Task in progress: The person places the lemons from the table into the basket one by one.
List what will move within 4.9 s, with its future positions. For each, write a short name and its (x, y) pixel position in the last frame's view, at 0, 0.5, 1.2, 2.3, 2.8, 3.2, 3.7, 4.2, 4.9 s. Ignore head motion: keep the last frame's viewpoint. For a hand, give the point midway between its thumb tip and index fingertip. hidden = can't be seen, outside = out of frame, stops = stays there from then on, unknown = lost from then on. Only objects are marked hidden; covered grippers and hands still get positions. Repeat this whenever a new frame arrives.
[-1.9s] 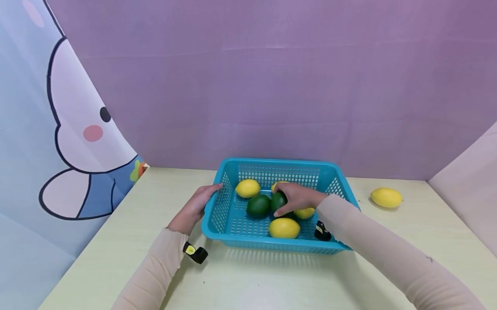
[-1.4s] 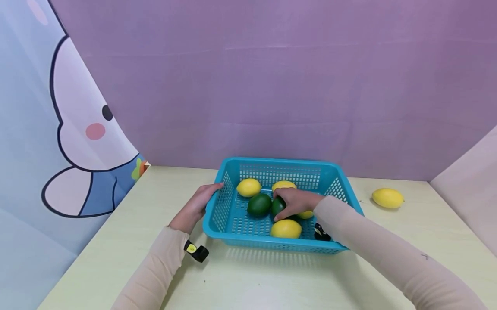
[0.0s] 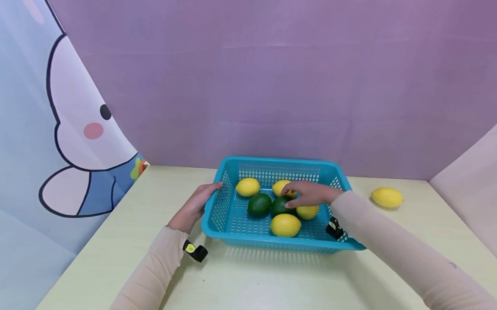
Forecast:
right hand: (281, 202) (294, 186) (325, 171) (362, 168) (373, 176) (376, 188) (378, 195) (380, 197) (381, 198)

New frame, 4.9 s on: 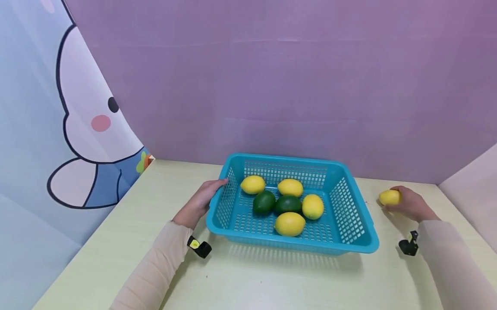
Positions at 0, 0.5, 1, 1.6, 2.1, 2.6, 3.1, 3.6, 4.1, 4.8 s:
yellow lemon: (391, 198) (391, 197) (391, 196) (389, 189) (385, 184) (383, 184) (383, 183) (380, 176) (374, 172) (357, 168)
right hand: (389, 200) (388, 200) (388, 198) (384, 192) (379, 185) (376, 184) (377, 184) (372, 177) (365, 173) (348, 170)

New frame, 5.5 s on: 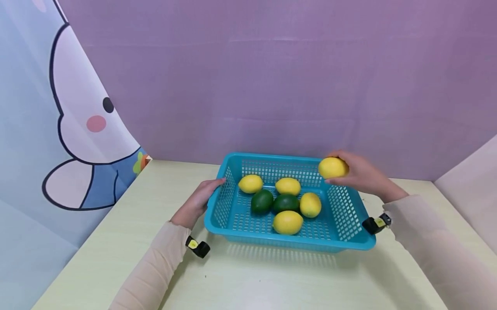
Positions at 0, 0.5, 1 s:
yellow lemon: (333, 169) (312, 173) (293, 182)
right hand: (325, 171) (303, 177) (284, 186)

